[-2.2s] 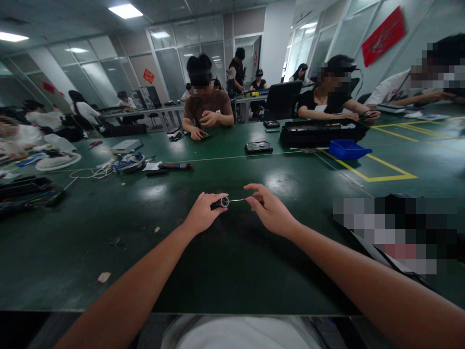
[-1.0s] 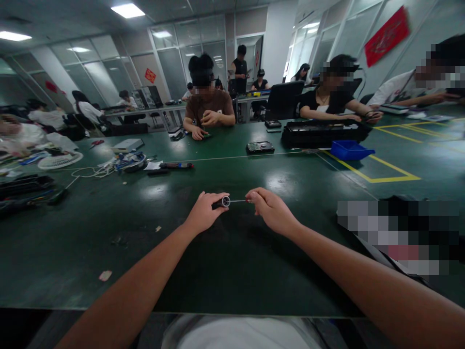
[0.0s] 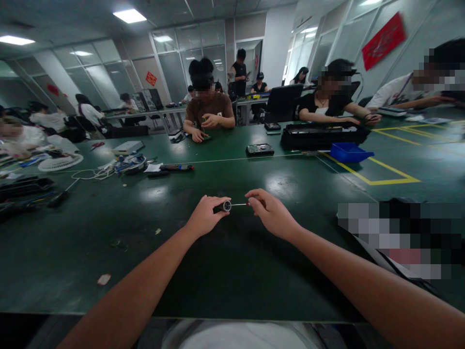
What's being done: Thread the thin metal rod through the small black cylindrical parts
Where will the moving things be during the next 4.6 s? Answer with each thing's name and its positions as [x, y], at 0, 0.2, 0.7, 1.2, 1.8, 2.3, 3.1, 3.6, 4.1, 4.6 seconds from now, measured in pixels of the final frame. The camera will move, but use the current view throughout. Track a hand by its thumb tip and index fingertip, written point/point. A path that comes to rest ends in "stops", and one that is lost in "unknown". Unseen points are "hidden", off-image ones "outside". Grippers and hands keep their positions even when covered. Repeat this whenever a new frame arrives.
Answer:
right hand: [250, 199]/[246, 198] [249, 201]/[246, 195] [249, 201]/[247, 195] [251, 200]/[246, 194] [249, 201]/[247, 197] [251, 196]/[250, 196] [252, 193]/[252, 197] [253, 194]/[249, 198] [254, 194]/[250, 191] [259, 184]/[257, 192]

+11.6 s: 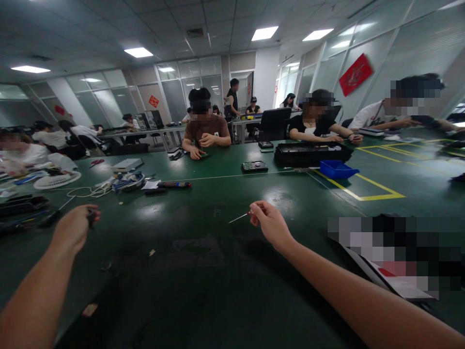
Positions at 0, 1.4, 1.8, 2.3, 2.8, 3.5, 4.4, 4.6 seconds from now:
small black cylindrical part with silver rim: [92, 218] [220, 222] stops
left hand: [104, 209]/[109, 206] [224, 230]/[227, 218] stops
right hand: [251, 204]/[249, 210] [245, 211]/[243, 211] [244, 211]/[243, 211] [243, 218]/[241, 216] [245, 214]/[240, 211] [246, 214]/[242, 210] [245, 213]/[243, 214] [246, 213]/[244, 210]

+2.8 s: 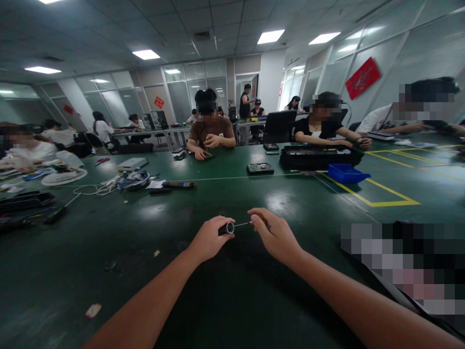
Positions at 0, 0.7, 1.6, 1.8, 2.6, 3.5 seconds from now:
thin metal rod (small screwdriver): [247, 223] [247, 222] [246, 222] [248, 221] [253, 214] [254, 214]
small round dark insert: [230, 228] [230, 227] [230, 226] [229, 224] [251, 248] hidden
left hand: [233, 235]/[237, 223] [233, 235]/[236, 222] [233, 234]/[235, 219] [233, 233]/[234, 221] [231, 229]/[233, 216] [256, 258]/[255, 246]
right hand: [253, 217]/[247, 214] [254, 217]/[250, 212] [254, 216]/[251, 216] [255, 216]/[252, 212] [266, 206]/[261, 208] [265, 206]/[261, 209]

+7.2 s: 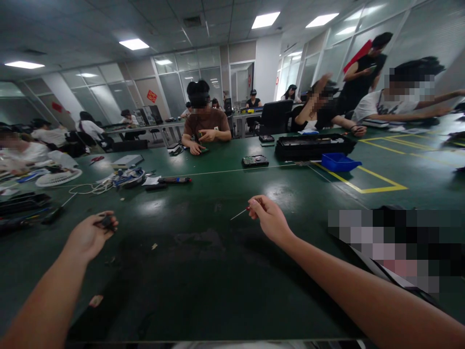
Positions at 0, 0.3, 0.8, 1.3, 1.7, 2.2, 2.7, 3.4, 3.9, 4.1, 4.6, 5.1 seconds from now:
small black cylindrical part with silver rim: hidden [174, 206] [224, 217] [219, 216] stops
right hand: [251, 200]/[248, 206] [253, 200]/[250, 205] [251, 203]/[248, 206] [246, 209]/[243, 206] [242, 215]/[246, 218] [245, 213]/[240, 211] [244, 215]/[241, 211] [246, 211]/[241, 205] [245, 215]/[241, 209] [244, 211]/[242, 210] [251, 201]/[250, 205] [246, 207]/[243, 208]

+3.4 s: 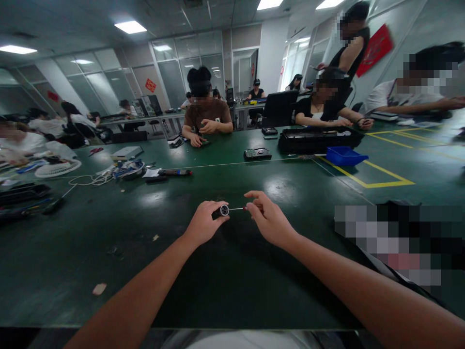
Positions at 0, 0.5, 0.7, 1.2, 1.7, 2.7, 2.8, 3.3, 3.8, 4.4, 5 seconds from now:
small black cylindrical part with silver rim: [222, 210] [221, 210] [220, 210] [222, 210] [222, 210] [223, 211] [223, 211] [216, 203] [227, 225] [224, 222] [221, 219]
small round dark insert: [225, 209] [223, 209] [223, 209] [224, 209] [225, 209] [229, 213] [232, 215] [235, 228] hidden hidden hidden
right hand: [249, 205]/[244, 198] [248, 208]/[243, 202] [247, 204]/[245, 203] [254, 194]/[252, 198] [248, 201]/[246, 201] [253, 198]/[252, 200] [253, 198]/[251, 201] [254, 198]/[252, 200] [253, 198]/[252, 200] stops

